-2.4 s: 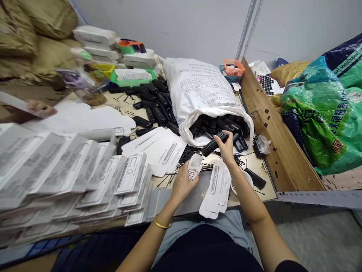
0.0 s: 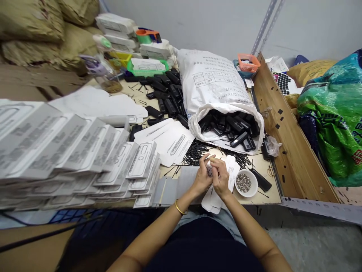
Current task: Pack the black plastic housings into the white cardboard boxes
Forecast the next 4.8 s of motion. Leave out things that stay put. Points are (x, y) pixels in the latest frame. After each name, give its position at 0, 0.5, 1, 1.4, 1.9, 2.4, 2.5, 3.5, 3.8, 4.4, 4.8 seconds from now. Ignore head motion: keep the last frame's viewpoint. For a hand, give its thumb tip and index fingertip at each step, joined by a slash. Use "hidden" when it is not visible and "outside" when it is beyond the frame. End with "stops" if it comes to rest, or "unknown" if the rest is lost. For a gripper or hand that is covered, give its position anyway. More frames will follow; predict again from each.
white cardboard box: (210, 168) (136, 161) (136, 162) (126, 169) (124, 167) (128, 166) stops
black plastic housing: hidden hidden hidden hidden hidden hidden hidden (231, 136) (214, 153) (214, 161) (214, 160)
left hand: (218, 173)/(209, 156) (162, 146)/(148, 137) (160, 150)/(155, 153) (162, 155)/(166, 147) (161, 158)/(163, 164) (165, 158)/(168, 153) (176, 161)/(179, 153) (232, 144)/(232, 137) (217, 154)/(216, 147) (213, 159)/(216, 156) (214, 158)/(216, 155)
right hand: (214, 167)/(211, 163) (223, 166)/(222, 160) (221, 171)/(219, 170) (210, 174)/(206, 174) (144, 225)/(136, 214) (152, 229)/(149, 214) (172, 212)/(167, 201) (243, 176)/(241, 175) (233, 171)/(233, 170) (228, 168)/(226, 168) (227, 169)/(225, 168)

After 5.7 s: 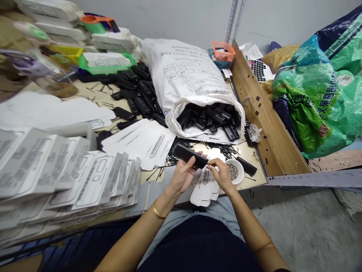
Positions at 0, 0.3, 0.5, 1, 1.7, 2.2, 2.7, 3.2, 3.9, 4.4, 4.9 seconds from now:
white cardboard box: (203, 184) (203, 184) (207, 175) (203, 177) (203, 185) (200, 173) (162, 150) (185, 164) (185, 157) (191, 157) (194, 164)
black plastic housing: (191, 156) (190, 154) (194, 150) (193, 146) (193, 146) (193, 146) (194, 145) (195, 159) hidden hidden hidden
left hand: (192, 159)/(192, 153) (196, 160)/(193, 154) (199, 153)/(191, 141) (213, 164)/(220, 160) (212, 164)/(199, 149) (199, 164)/(195, 147) (182, 158)/(166, 148) (187, 167)/(186, 154) (196, 164)/(186, 150) (198, 165)/(191, 150) (201, 171)/(199, 158)
right hand: (209, 165)/(209, 165) (217, 165)/(217, 157) (215, 163)/(215, 154) (224, 155)/(226, 156) (211, 153)/(211, 155) (211, 149)/(209, 151) (188, 155)/(188, 147) (200, 151)/(197, 148) (200, 154)/(198, 154) (209, 151)/(204, 155) (199, 154)/(198, 152)

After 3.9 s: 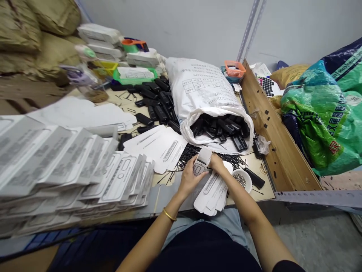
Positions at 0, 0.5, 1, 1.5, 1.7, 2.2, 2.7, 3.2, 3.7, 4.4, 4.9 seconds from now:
white cardboard box: (201, 162) (205, 163) (208, 169) (206, 169) (205, 169) (206, 166) (206, 167) (108, 162) stops
left hand: (207, 171)/(198, 156) (208, 172)/(203, 157) (210, 178)/(210, 165) (211, 175)/(203, 164) (211, 173)/(203, 158) (212, 171)/(205, 155) (213, 170)/(207, 158) (132, 148)/(130, 137) (217, 132)/(215, 128) (215, 158)/(212, 155) (213, 160)/(214, 156)
right hand: (209, 161)/(207, 161) (220, 159)/(215, 162) (211, 161)/(209, 159) (211, 161)/(209, 159) (207, 165)/(204, 162) (210, 162)/(207, 159) (208, 167)/(205, 164) (233, 169)/(230, 170) (235, 180)/(231, 180) (236, 171)/(236, 171) (229, 171)/(227, 171)

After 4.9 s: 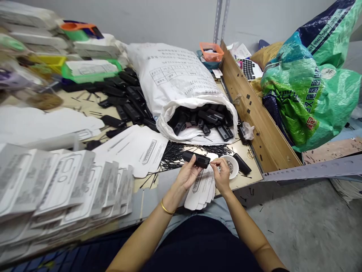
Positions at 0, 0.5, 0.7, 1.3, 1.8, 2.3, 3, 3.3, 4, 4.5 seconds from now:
white cardboard box: (196, 189) (196, 189) (196, 189) (197, 183) (187, 186) (193, 184) (197, 179) (175, 165) (175, 160) (181, 160)
black plastic housing: (196, 159) (195, 160) (190, 157) (178, 156) (184, 153) (184, 153) (184, 153) hidden hidden hidden
left hand: (196, 155)/(197, 151) (198, 157)/(197, 153) (192, 156)/(187, 148) (185, 157)/(176, 147) (194, 172)/(202, 171) (196, 164)/(187, 153) (192, 168)/(188, 155) (184, 173)/(176, 160) (183, 165)/(173, 154) (188, 165)/(177, 150)
right hand: (213, 164)/(211, 164) (211, 165)/(210, 166) (225, 167)/(224, 169) (213, 169)/(212, 162) (201, 159)/(205, 160) (198, 155)/(197, 158) (203, 158)/(202, 158) (181, 158)/(178, 154) (193, 148)/(191, 150) (194, 143)/(195, 134)

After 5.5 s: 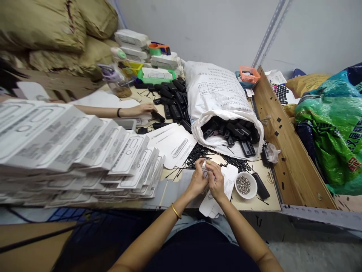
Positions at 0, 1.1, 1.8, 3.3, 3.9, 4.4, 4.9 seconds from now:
white cardboard box: (206, 169) (125, 143) stops
white cardboard box: (210, 201) (210, 201) (210, 201) (215, 183) (215, 186) (216, 195) (210, 193)
black plastic housing: hidden (210, 134) (211, 163) (210, 157) stops
left hand: (212, 173)/(205, 158) (215, 139)/(213, 133) (211, 161)/(215, 157) (224, 176)/(225, 170) (223, 172)/(219, 159) (224, 177)/(212, 159) (220, 179)/(213, 158)
right hand: (208, 172)/(204, 167) (242, 174)/(241, 173) (227, 172)/(226, 170) (228, 167)/(230, 169) (229, 163)/(229, 162) (225, 164)/(224, 167) (222, 165)/(219, 168)

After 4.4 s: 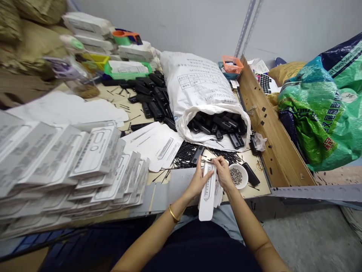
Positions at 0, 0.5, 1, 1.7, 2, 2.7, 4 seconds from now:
white cardboard box: (208, 190) (201, 189) (201, 177) (191, 171) (189, 164) (199, 163) (194, 182)
left hand: (214, 171)/(201, 155) (210, 173)/(201, 154) (203, 183)/(199, 162) (197, 172)/(193, 158) (193, 171)/(187, 156) (203, 170)/(196, 154) (201, 184)/(191, 167)
right hand: (214, 159)/(213, 162) (211, 160)/(209, 164) (204, 158)/(200, 158) (207, 151)/(202, 147) (208, 157)/(206, 157) (224, 145)/(224, 144) (192, 185)/(192, 181)

